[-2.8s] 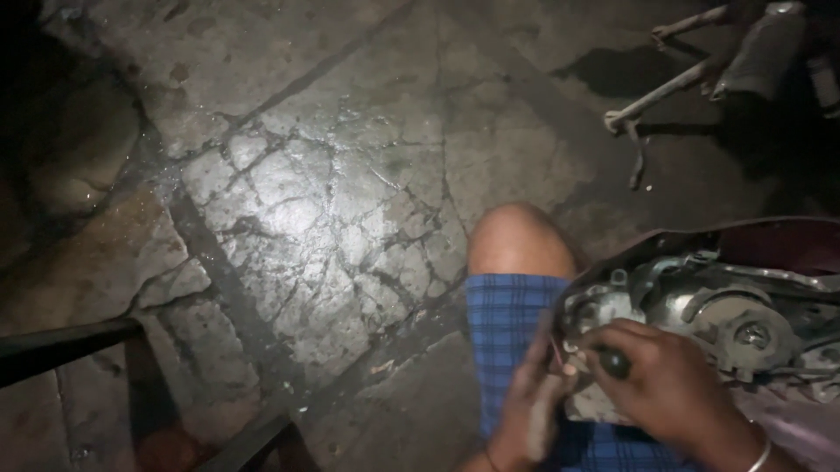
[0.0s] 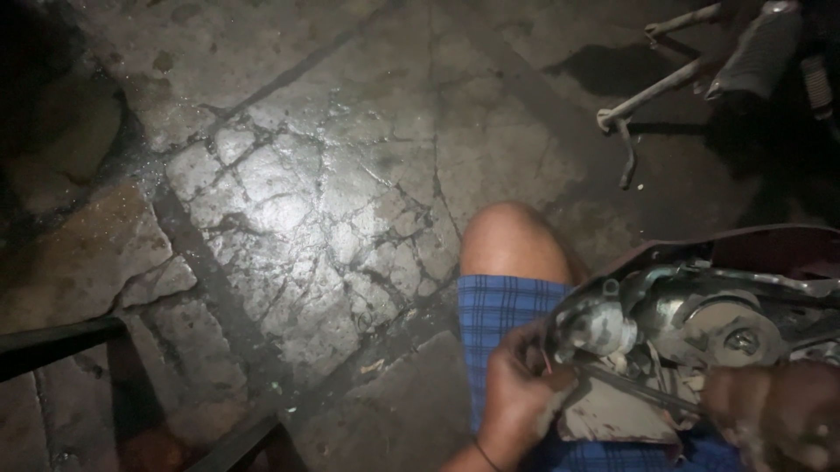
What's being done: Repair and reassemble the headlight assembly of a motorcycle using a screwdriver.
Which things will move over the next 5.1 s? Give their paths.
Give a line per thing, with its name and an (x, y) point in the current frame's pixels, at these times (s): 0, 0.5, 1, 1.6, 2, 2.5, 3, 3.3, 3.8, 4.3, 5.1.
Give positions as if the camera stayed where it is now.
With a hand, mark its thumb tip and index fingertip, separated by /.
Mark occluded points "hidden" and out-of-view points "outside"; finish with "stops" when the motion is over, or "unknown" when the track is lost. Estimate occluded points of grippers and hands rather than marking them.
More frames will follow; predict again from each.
maroon motorcycle headlight assembly: (719, 334) (711, 333) (713, 318) (726, 320) (729, 324) (739, 314) (731, 301) (741, 308) (739, 305) (742, 305) (732, 300)
green-handled screwdriver: hidden hidden (654, 361) (650, 380) (664, 366) (663, 381) (659, 362) (669, 365) (666, 360) (656, 360) (661, 356)
left hand: (573, 373)/(552, 326) (570, 375)/(557, 328) (562, 356)/(549, 319) (550, 354)/(550, 311) (554, 356)/(554, 312) (563, 355)/(557, 304) (558, 354)/(555, 305) (556, 348)/(552, 304) (551, 336)/(556, 296) (556, 341)/(559, 302) (556, 339)/(557, 306)

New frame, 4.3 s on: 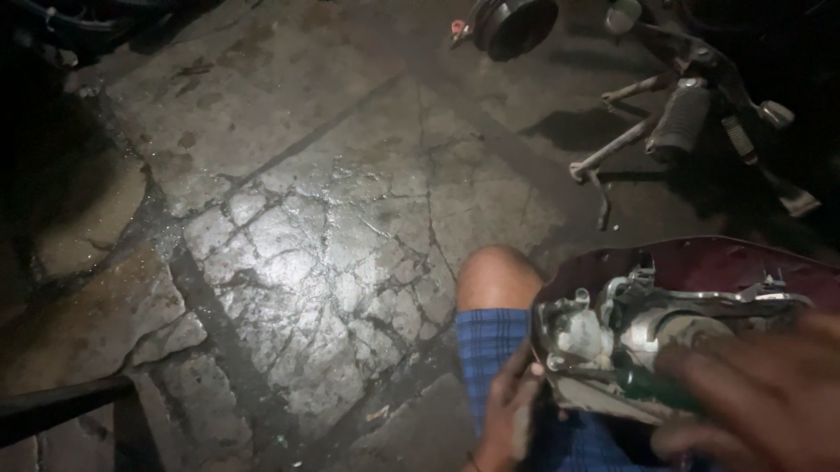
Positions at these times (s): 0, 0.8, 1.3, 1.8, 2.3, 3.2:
maroon motorcycle headlight assembly: (693, 325) (687, 323) (691, 328) (735, 341) (702, 340) (700, 342)
green-handled screwdriver: (627, 382) (625, 370) (627, 374) (639, 405) (633, 403) (675, 426)
left hand: (537, 370)/(539, 334) (538, 368)/(538, 339) (530, 375)/(527, 348) (547, 381)/(540, 342) (529, 380)/(522, 344) (563, 411)/(548, 349)
right hand: (682, 443)/(661, 364) (670, 391)/(663, 349) (663, 412)/(668, 392) outside/(679, 414) (712, 465)/(658, 398) outside/(731, 428)

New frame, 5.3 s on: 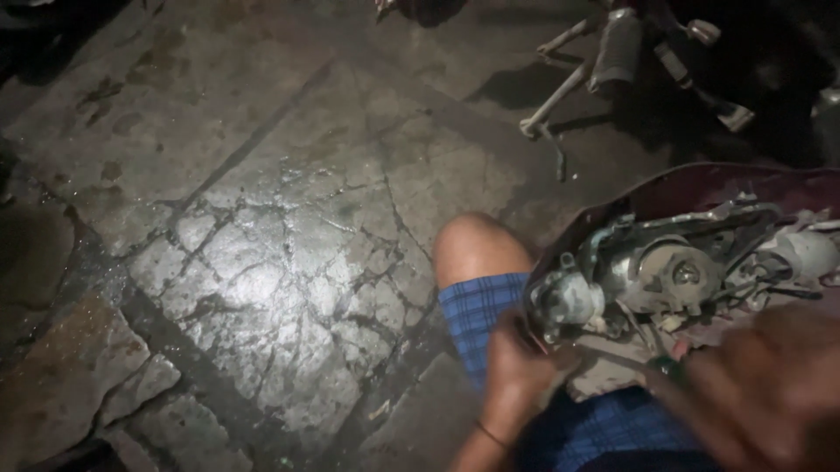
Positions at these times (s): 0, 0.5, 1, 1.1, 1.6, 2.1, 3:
maroon motorcycle headlight assembly: (682, 269) (685, 273) (714, 266) (705, 259) (701, 262) (705, 246) (690, 245)
green-handled screwdriver: (646, 368) (638, 358) (656, 354) (629, 341) (628, 337) (620, 327) (621, 328)
left hand: (578, 353)/(542, 323) (575, 349)/(555, 311) (564, 338)/(547, 310) (559, 337)/(543, 309) (555, 336)/(538, 309) (551, 330)/(534, 301) (542, 329)/(522, 297)
right hand: (689, 406)/(655, 356) (699, 421)/(659, 382) (667, 442)/(608, 358) (763, 442)/(699, 363) (659, 377)/(658, 356) (725, 400)/(679, 334) (717, 389)/(691, 354)

